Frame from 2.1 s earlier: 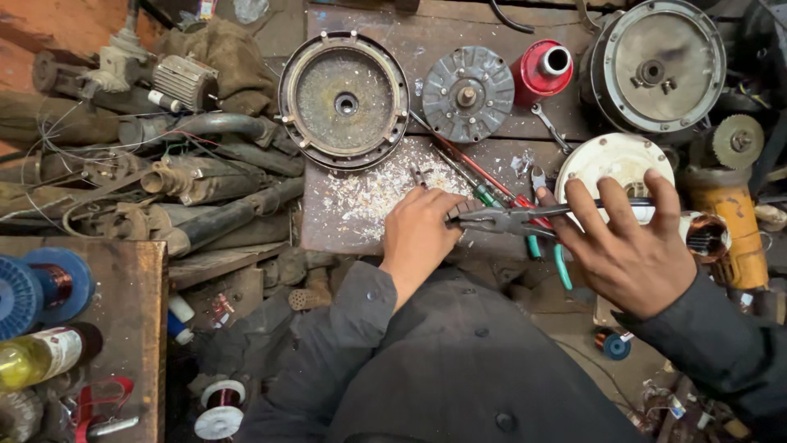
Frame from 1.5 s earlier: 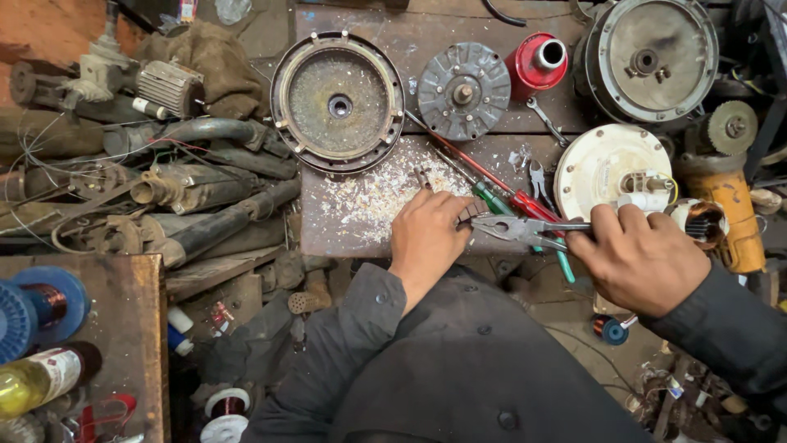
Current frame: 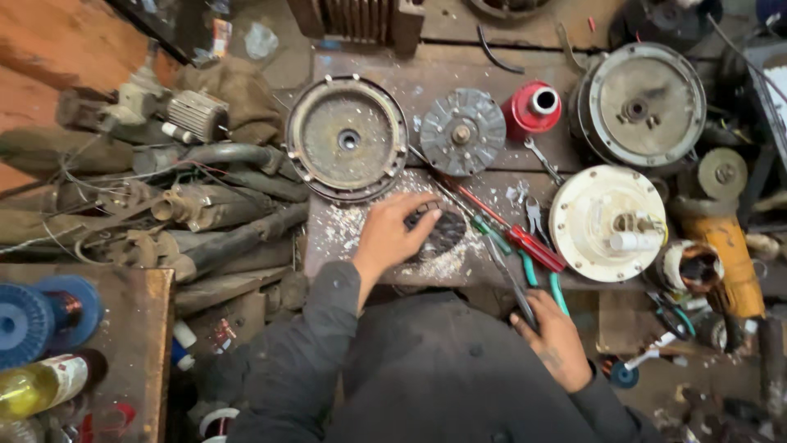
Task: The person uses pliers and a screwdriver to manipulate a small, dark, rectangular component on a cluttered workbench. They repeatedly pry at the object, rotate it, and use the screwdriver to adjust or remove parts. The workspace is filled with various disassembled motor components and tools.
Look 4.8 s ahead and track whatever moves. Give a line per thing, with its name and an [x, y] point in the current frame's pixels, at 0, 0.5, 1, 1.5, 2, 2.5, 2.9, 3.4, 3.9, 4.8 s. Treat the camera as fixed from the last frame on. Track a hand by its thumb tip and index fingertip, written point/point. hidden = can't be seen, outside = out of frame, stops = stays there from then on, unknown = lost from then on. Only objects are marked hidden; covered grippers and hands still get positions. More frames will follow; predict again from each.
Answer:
dark slotted stator core with shaft: [440, 230] [438, 227] [440, 227] [456, 238] [447, 247] [457, 248] [439, 239] [407, 241] stops
large grey metal pliers: [513, 284] [512, 263] [487, 261] [474, 237] [468, 232] stops
green-handled screwdriver: [476, 221] [476, 221] [476, 221] [476, 221] [476, 221] [491, 232] [530, 262] [460, 266] [437, 263] [427, 253]
left hand: [435, 213]/[434, 195] [446, 231]/[435, 188] [439, 213]/[433, 198] [455, 227]/[448, 215] [451, 252]/[441, 236] [458, 252]/[449, 237] [448, 239]/[429, 237] [406, 210]/[388, 217] stops
right hand: [514, 316]/[519, 299] [505, 298]/[513, 277] [490, 289]/[496, 268] [488, 245]/[492, 220] [485, 234]/[493, 233] [484, 236]/[501, 234] [523, 283]/[537, 271] [469, 282]/[471, 261] [452, 292]/[442, 262] [457, 293]/[437, 254]

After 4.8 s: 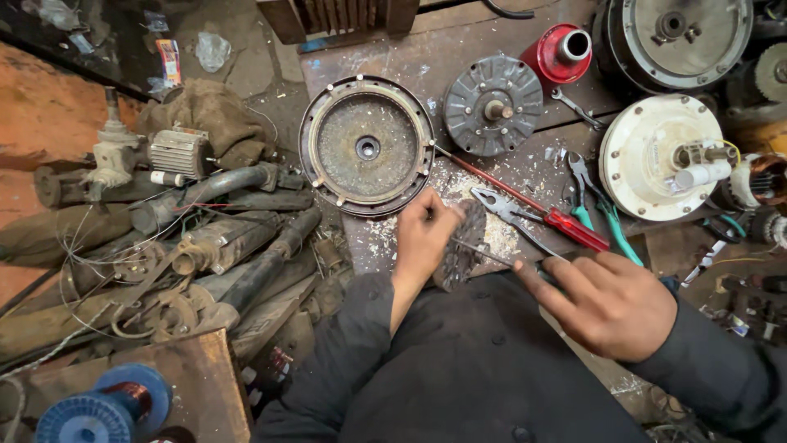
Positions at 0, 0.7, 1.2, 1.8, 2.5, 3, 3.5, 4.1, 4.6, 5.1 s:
green-handled screwdriver: [512, 265] [514, 277] [509, 288] [527, 285] [519, 292] [513, 279] [517, 281] [514, 283] [519, 298] [507, 288]
left hand: [458, 209]/[441, 223] [446, 234]/[448, 224] [449, 248]/[439, 245] [448, 251]/[437, 248] [450, 252]/[437, 251] [454, 252]/[443, 250] [453, 252]/[442, 251] [458, 256]/[441, 240] [461, 247]/[444, 243] [462, 250]/[442, 246]
right hand: [554, 296]/[522, 264] [532, 302]/[521, 274] [544, 320]/[521, 288] [538, 302]/[540, 275] [526, 317]/[505, 278] [529, 315]/[509, 264] [526, 313]/[507, 262] [516, 309]/[505, 260] [523, 324]/[513, 281] [519, 318]/[501, 273]

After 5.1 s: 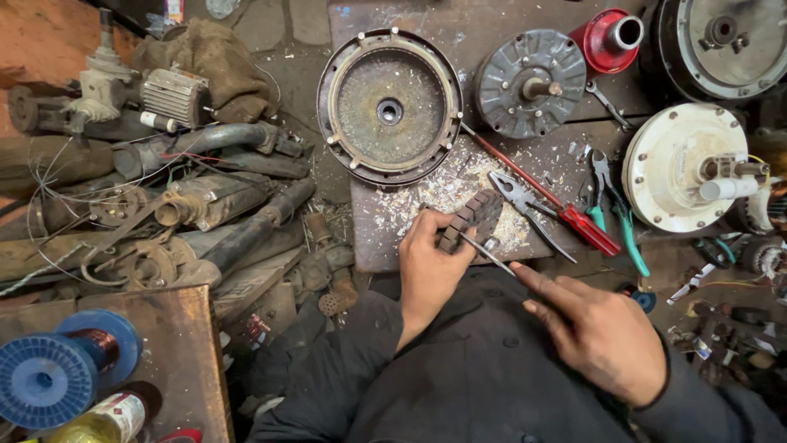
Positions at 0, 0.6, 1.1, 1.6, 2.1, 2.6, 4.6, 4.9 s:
large grey metal pliers: [530, 208] [530, 208] [530, 208] [530, 208] [530, 208] [530, 208] hidden [488, 249]
green-handled screwdriver: [515, 276] [530, 279] [519, 274] [523, 276] [524, 272] [532, 286] hidden hidden
left hand: [472, 231]/[451, 223] [474, 230]/[452, 224] [474, 229]/[454, 223] [472, 226]/[455, 226] [474, 234]/[454, 216] [457, 236]/[442, 226] [476, 252]/[498, 224] [535, 266]/[541, 232]
right hand: [523, 308]/[511, 259] [533, 292]/[518, 265] [527, 309]/[519, 261] [533, 303]/[524, 263] [534, 305]/[525, 263] [533, 306]/[532, 271] unknown

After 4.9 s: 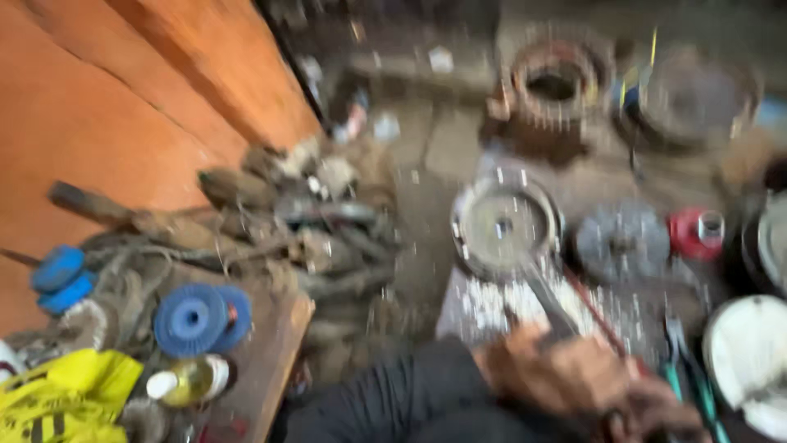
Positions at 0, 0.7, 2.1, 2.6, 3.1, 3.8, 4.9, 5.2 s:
large grey metal pliers: [556, 314] [487, 330] [492, 326] [490, 318] [494, 314] [478, 314] [477, 307] [476, 306]
green-handled screwdriver: hidden [613, 340] [578, 324] [576, 320] [577, 320] [619, 392] [579, 425] [576, 404]
left hand: [591, 319]/[598, 299] [439, 293]/[457, 259] [494, 309]/[455, 279] [498, 303]/[450, 270] [504, 305]/[433, 266] [475, 293]/[444, 266] [479, 297]/[448, 257] [478, 299]/[448, 257]
right hand: [614, 432]/[626, 421] [583, 363]/[580, 349] [562, 342]/[563, 330] [561, 338]/[562, 327] [562, 338]/[562, 326] [609, 403]/[610, 362] outside/[583, 418] outside/[577, 385]

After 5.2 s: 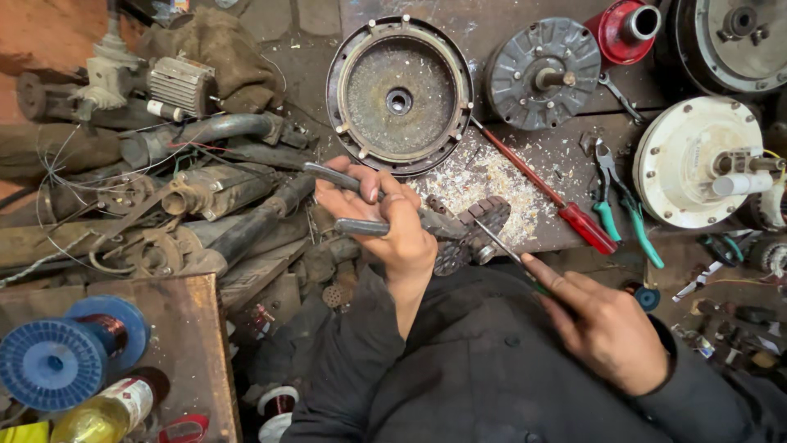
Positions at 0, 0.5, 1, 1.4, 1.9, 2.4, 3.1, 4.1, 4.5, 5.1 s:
dark slotted stator core with shaft: [471, 234] [471, 228] [473, 225] [473, 224] [478, 221] [473, 227] [479, 233] [481, 205] [484, 207] [473, 208]
large grey metal pliers: [393, 209] [387, 211] [394, 208] [394, 208] [393, 210] [385, 213] [385, 191] [738, 282] [657, 243] [522, 213]
green-handled screwdriver: [528, 272] [532, 276] [530, 278] [526, 273] [522, 271] [534, 269] hidden [525, 191] stops
left hand: [393, 200]/[338, 157] [392, 202]/[336, 163] [396, 200]/[342, 156] [397, 199]/[344, 155] [405, 202]/[354, 161] [392, 201]/[335, 155] [413, 173]/[325, 130] [480, 203]/[461, 187] [474, 205]/[456, 191] [486, 200]/[472, 182]
right hand: [543, 307]/[526, 253] [539, 304]/[525, 260] [536, 304]/[524, 255] [540, 309]/[528, 261] [552, 328]/[524, 263] [540, 296]/[534, 248] [519, 213]/[527, 183] outside/[775, 230] [635, 303]/[632, 213] [548, 246]/[515, 199]

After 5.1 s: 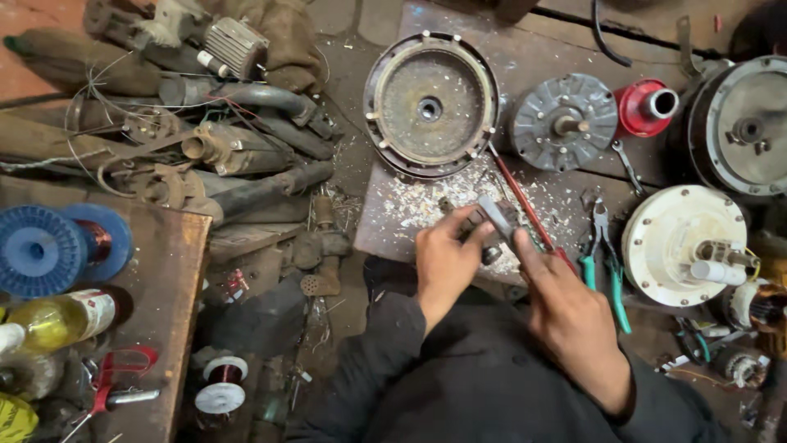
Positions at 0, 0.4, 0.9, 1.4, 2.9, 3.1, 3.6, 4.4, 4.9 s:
dark slotted stator core with shaft: [472, 229] [472, 227] [487, 221] [480, 223] [491, 245] [493, 247] [492, 244] [506, 251] [512, 250]
large grey metal pliers: [514, 240] [507, 231] [556, 243] [525, 240] [573, 242] [571, 234] [575, 228] stops
green-handled screwdriver: [521, 232] [521, 232] [521, 232] [521, 232] [521, 232] [521, 232] [523, 238] [567, 310] [573, 306]
left hand: [485, 225]/[477, 206] [488, 225]/[479, 206] [489, 220]/[477, 202] [491, 223]/[477, 212] [498, 251]/[487, 242] [498, 252]/[486, 246] [498, 251]/[482, 245] [514, 264]/[506, 245] [518, 265]/[518, 244]
right hand: [529, 278]/[511, 225] [530, 286]/[509, 225] [549, 284]/[571, 216] [521, 281]/[532, 223] [573, 277]/[583, 255] [570, 265]/[578, 245] [522, 269]/[541, 254] [568, 336]/[577, 302] [590, 335]/[581, 301]

